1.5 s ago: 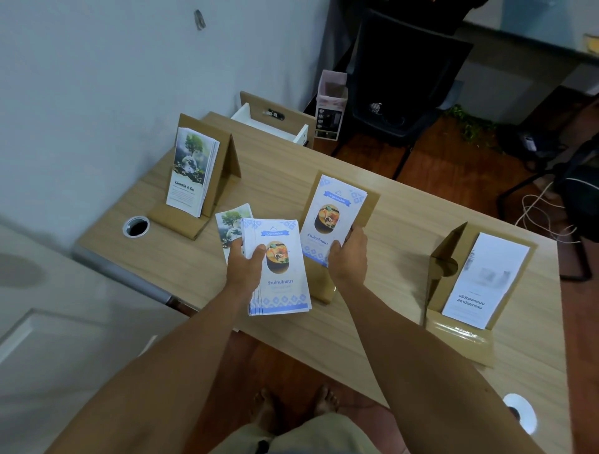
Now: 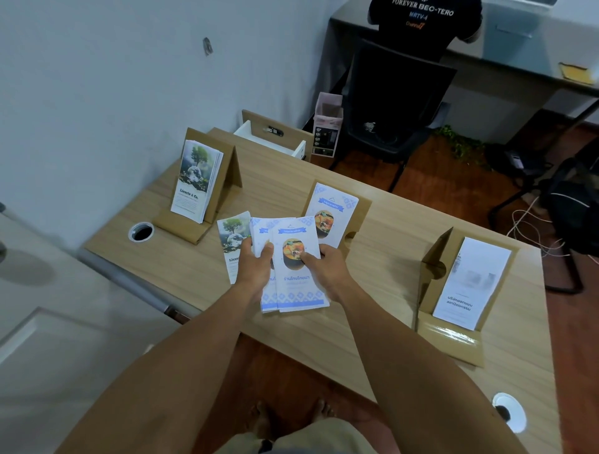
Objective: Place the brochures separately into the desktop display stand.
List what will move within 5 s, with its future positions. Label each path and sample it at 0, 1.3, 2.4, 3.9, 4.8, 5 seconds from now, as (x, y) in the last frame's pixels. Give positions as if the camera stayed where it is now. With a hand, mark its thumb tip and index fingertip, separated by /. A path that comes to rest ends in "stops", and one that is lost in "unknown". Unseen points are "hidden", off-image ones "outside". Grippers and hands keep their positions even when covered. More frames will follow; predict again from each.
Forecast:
stack of mixed brochures: (270, 262) (260, 254) (265, 266) (273, 255) (258, 258) (257, 258)
small bunch of blue food brochures: (299, 263) (289, 270) (320, 228) (322, 222) stops
left hand: (268, 243)/(260, 238) (261, 235)/(260, 232) (251, 244)/(247, 238) (263, 234)/(256, 233) (264, 242)/(251, 238) (257, 241)/(250, 238)
right hand: (301, 250)/(302, 250) (302, 272)/(302, 272) (337, 241)/(336, 239) (291, 248)/(299, 259) (298, 255)/(298, 252) (297, 257)/(297, 255)

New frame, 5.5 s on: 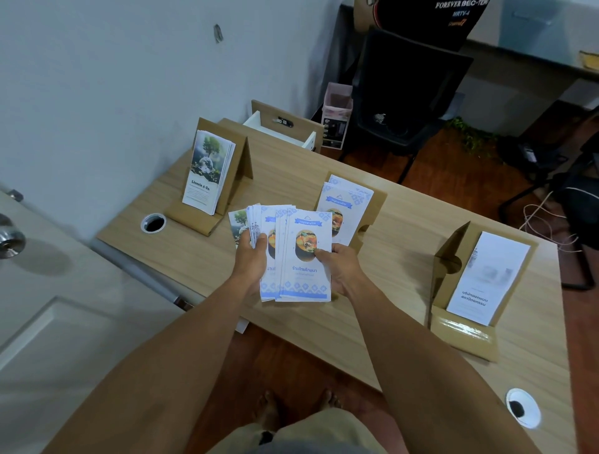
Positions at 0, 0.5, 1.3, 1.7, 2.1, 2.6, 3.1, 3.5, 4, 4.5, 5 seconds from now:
stack of mixed brochures: (269, 253) (266, 251) (274, 259) (276, 258) (279, 258) (283, 261) (284, 277) (329, 304) (355, 327) (385, 324) (426, 315)
bunch of blue food brochures: (306, 256) (295, 260) (333, 228) stops
single blue food brochure: hidden hidden hidden hidden hidden hidden (316, 275) (397, 313) (397, 325) (428, 348) (428, 348)
left hand: (263, 234)/(261, 230) (267, 235)/(264, 229) (260, 240)/(256, 233) (261, 238)/(259, 234) (265, 239)/(262, 235) (270, 242)/(268, 238) (283, 255)/(284, 251) (314, 283)/(316, 278) (337, 306)/(340, 300) (371, 300)/(372, 294) (447, 305)/(432, 295)
right hand: (313, 253)/(314, 251) (311, 260)/(306, 258) (353, 239)/(347, 236) (350, 240)/(352, 232) (339, 256)/(349, 249) (323, 245)/(330, 254) (332, 275)/(332, 283) (417, 315)/(406, 310) (412, 321)/(410, 320) (405, 314)/(408, 319) (472, 322)/(469, 314)

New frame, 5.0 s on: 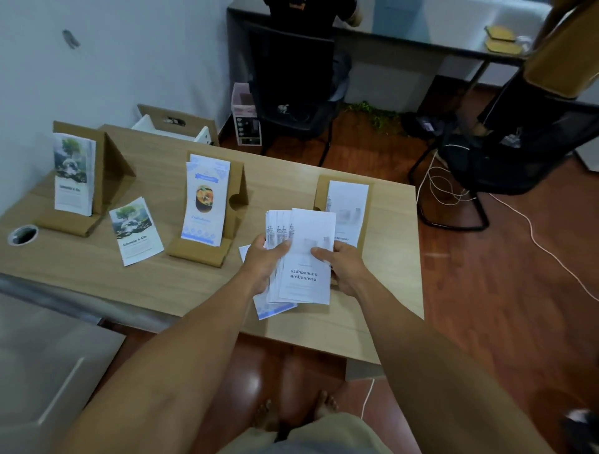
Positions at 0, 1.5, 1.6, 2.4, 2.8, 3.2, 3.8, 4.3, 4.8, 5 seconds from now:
stack of mixed brochures: (278, 256) (291, 262) (293, 262) (301, 250) (304, 241) (293, 244) (293, 241) (297, 246) stops
white brochure with grey picture: (309, 256) (375, 211) (375, 210) (382, 193) stops
left hand: (291, 243)/(283, 239) (279, 246)/(276, 246) (280, 246)/(278, 246) (290, 234)/(287, 235) (292, 227)/(299, 226) (292, 226)/(294, 225) (291, 225)/(295, 225) (297, 228)/(301, 228) stops
right hand: (312, 252)/(313, 247) (365, 231)/(361, 230) (364, 230)/(361, 230) (348, 224)/(352, 231) (330, 234)/(337, 239) (332, 240)/(332, 242) (333, 240)/(335, 242) (335, 253)/(338, 252) (331, 248)/(336, 247) (331, 248)/(328, 247)

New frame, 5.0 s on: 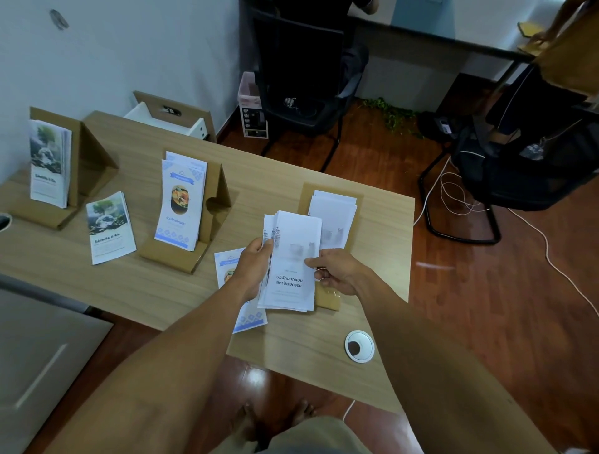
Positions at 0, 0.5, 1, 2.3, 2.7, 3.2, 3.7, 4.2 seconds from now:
stack of mixed brochures: (268, 261) (266, 252) (260, 262) (185, 289) (176, 298) (175, 293) (157, 279) (52, 261)
single blue food brochure: (241, 292) (241, 292) (241, 292) (194, 300) (189, 291) (186, 281) (138, 272) outside
bunch of white brochures: (293, 261) (319, 226) (327, 236) stops
left hand: (270, 240)/(278, 240) (250, 236)/(257, 236) (240, 245)/(248, 245) (189, 289)/(174, 271) (181, 296)/(164, 279) (175, 287)/(162, 275) (174, 259)/(161, 252) (75, 248)/(61, 239)
right hand: (306, 265)/(304, 263) (331, 235)/(330, 237) (342, 245)/(340, 245) (232, 298)/(255, 283) (223, 308)/(258, 287) (245, 282)/(250, 279) (206, 265)/(208, 266) (135, 229)/(134, 239)

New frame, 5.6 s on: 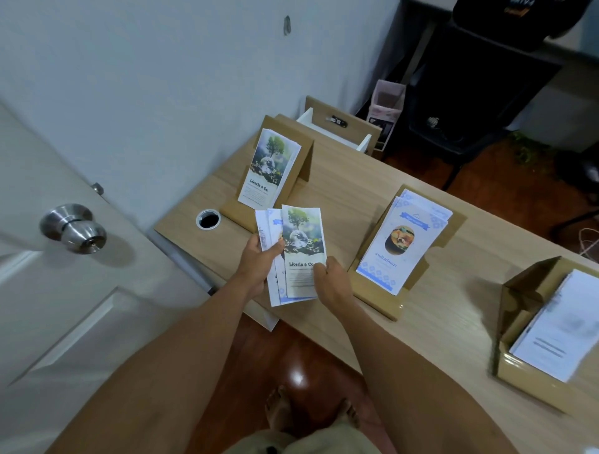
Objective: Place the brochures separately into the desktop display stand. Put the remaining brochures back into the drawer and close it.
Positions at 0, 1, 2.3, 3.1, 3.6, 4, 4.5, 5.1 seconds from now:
stack of mixed brochures: (269, 257) (462, 308) (483, 305) outside outside outside outside outside
green tree brochure: (304, 252) (445, 300) (464, 298) outside outside outside outside outside
left hand: (285, 244)/(278, 237) (464, 311)/(463, 289) (475, 313)/(469, 304) outside outside outside outside outside
right hand: (319, 264)/(317, 269) (486, 310)/(479, 299) (509, 317)/(496, 312) outside outside outside outside outside

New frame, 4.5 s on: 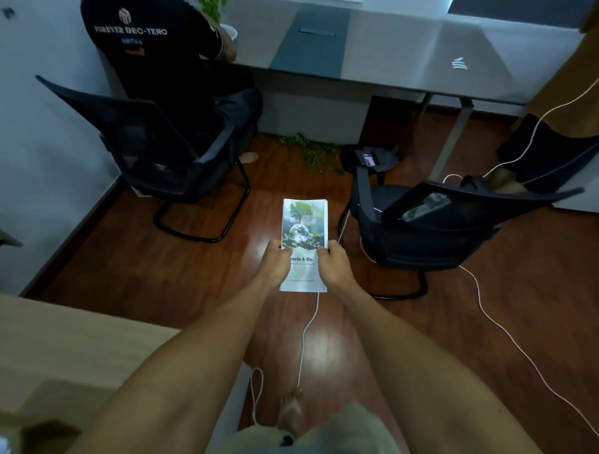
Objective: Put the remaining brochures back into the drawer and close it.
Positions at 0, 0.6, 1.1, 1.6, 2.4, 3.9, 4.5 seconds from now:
stack of mixed brochures: (304, 245) (276, 168) (194, 160) (65, 161) outside outside outside
green tree brochure: (304, 245) (276, 168) (194, 160) (65, 161) outside outside outside
left hand: (289, 250)/(290, 247) (265, 174)/(264, 174) (187, 171)/(187, 169) (57, 174)/(59, 172) outside outside outside
right hand: (323, 248)/(318, 254) (291, 165)/(288, 170) (207, 152)/(206, 158) (81, 153)/(84, 159) outside outside outside

